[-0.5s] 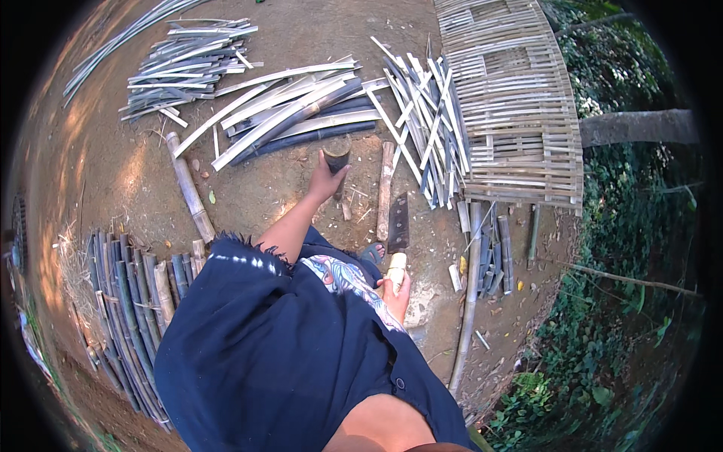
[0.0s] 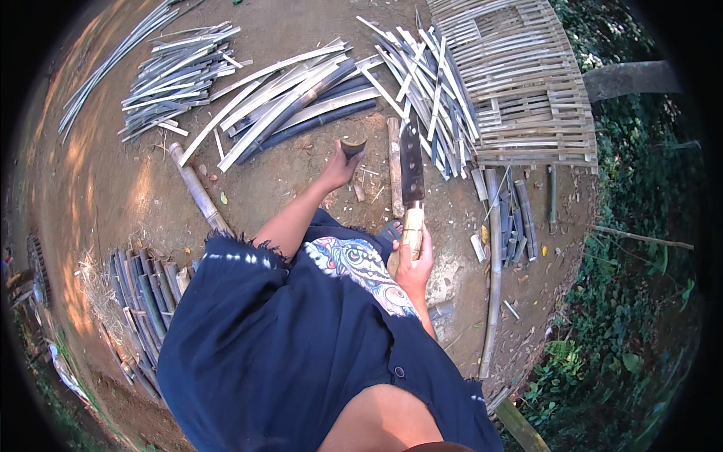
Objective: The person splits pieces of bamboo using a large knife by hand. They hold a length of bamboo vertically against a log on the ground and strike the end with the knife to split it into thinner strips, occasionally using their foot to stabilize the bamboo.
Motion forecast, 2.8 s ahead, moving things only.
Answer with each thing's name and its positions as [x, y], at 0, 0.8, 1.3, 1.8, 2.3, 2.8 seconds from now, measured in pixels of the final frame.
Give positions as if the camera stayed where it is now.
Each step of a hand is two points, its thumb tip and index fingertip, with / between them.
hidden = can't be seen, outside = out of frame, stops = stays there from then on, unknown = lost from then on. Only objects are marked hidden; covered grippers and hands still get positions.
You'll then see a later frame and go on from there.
large knife with wooden handle: [412, 186] [367, 161] [372, 160] [392, 163] [391, 163] [386, 158]
dark split bamboo piece: [352, 154] [357, 162] [361, 168] [370, 168] [368, 161] [364, 153]
left hand: [362, 153]/[345, 142] [366, 162]/[352, 155] [373, 171]/[360, 160] [370, 165]/[368, 155] [372, 159]/[368, 144] [370, 148]/[363, 135]
right hand: [405, 239]/[417, 221] [369, 224]/[384, 201] [369, 213]/[380, 200] [377, 210]/[377, 212] [368, 219]/[378, 208] [372, 209]/[383, 197]

